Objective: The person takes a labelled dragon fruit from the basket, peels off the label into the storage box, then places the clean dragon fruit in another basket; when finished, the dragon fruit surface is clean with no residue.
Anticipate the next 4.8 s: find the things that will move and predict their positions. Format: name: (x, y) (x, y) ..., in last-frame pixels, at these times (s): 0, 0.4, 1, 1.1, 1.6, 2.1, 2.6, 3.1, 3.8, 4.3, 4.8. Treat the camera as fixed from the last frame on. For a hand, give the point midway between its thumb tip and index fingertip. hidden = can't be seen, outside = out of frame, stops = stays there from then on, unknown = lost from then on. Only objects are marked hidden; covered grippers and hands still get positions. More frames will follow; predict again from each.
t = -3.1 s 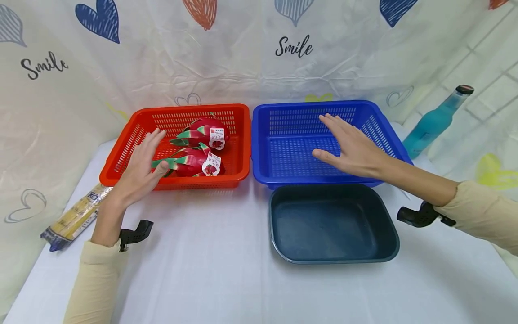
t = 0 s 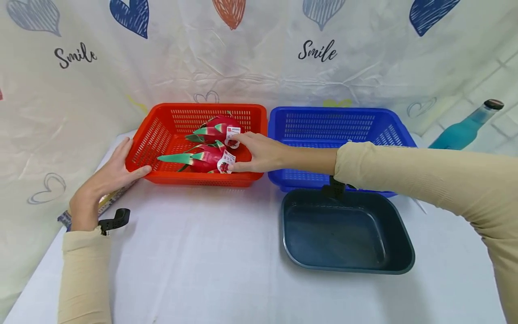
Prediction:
right hand: (235, 152) (226, 148) (214, 145) (215, 147) (204, 138) (197, 138) (192, 139) (193, 147) (197, 153) stops

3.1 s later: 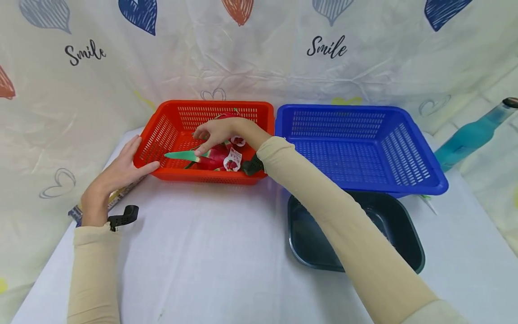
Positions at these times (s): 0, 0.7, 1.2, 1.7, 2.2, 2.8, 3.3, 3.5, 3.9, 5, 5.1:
red dragon fruit with green tips: (214, 158) (214, 158) (215, 160) (216, 160) (216, 160) (215, 159) (215, 157) (214, 155) (214, 155) (214, 142) (215, 142)
white fruit label sticker: (232, 161) (232, 161) (233, 160) (233, 160) (233, 160) (232, 160) (231, 160) (229, 160) (230, 160) (230, 144) (230, 144)
right hand: (200, 145) (204, 150) (207, 151) (206, 152) (207, 152) (207, 151) (206, 149) (205, 147) (205, 146) (203, 122) (203, 121)

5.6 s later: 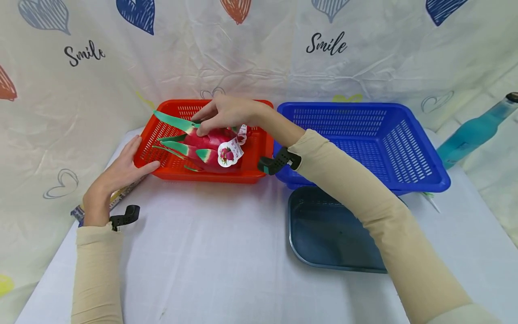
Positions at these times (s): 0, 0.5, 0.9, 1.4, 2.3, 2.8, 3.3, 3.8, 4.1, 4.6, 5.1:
red dragon fruit with green tips: (210, 149) (214, 165) (223, 191) (226, 206) (232, 226) stops
white fruit label sticker: (230, 153) (234, 169) (247, 195) (249, 207) (252, 226) (250, 228) (251, 234) stops
left hand: (156, 147) (155, 147) (156, 147) (155, 147) (155, 147) (156, 147) (157, 147) (164, 140) (208, 176) (243, 218) (244, 223)
right hand: (200, 127) (201, 142) (207, 168) (209, 185) (215, 215) (214, 218) (217, 222) (240, 207) (256, 209) (264, 220) (260, 225)

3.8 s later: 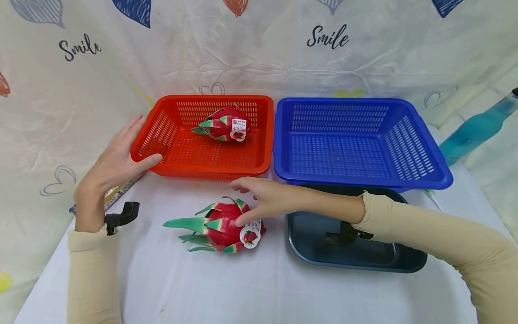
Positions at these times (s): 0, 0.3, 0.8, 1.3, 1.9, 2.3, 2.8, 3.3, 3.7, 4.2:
left hand: (162, 136) (206, 174) (242, 216) (243, 221) (242, 225) stops
right hand: (239, 204) (255, 206) (263, 218) (259, 223) (258, 221) (260, 219) (261, 218) (263, 217) (261, 221) (263, 223)

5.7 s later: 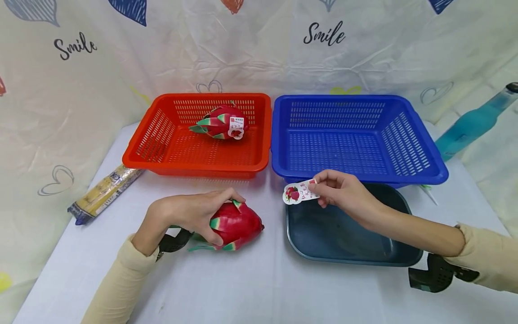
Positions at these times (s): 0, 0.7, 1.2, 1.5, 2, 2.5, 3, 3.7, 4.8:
white fruit label sticker: (300, 192) (307, 206) (304, 207) (304, 207) (306, 207) stops
right hand: (318, 188) (323, 202) (319, 204) (319, 207) (324, 210) (326, 209) (330, 206) (349, 183) (420, 146)

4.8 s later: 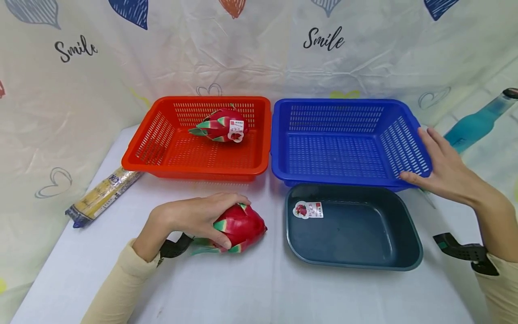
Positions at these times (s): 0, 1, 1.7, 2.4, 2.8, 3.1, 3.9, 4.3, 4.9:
red dragon fruit with green tips: (234, 228) (235, 229) (237, 227) (247, 202) (276, 172) (329, 122) (386, 125) (373, 129) (368, 134)
left hand: (247, 227) (251, 234) (248, 233) (256, 206) (285, 176) (341, 125) (404, 130) (394, 129) (390, 135)

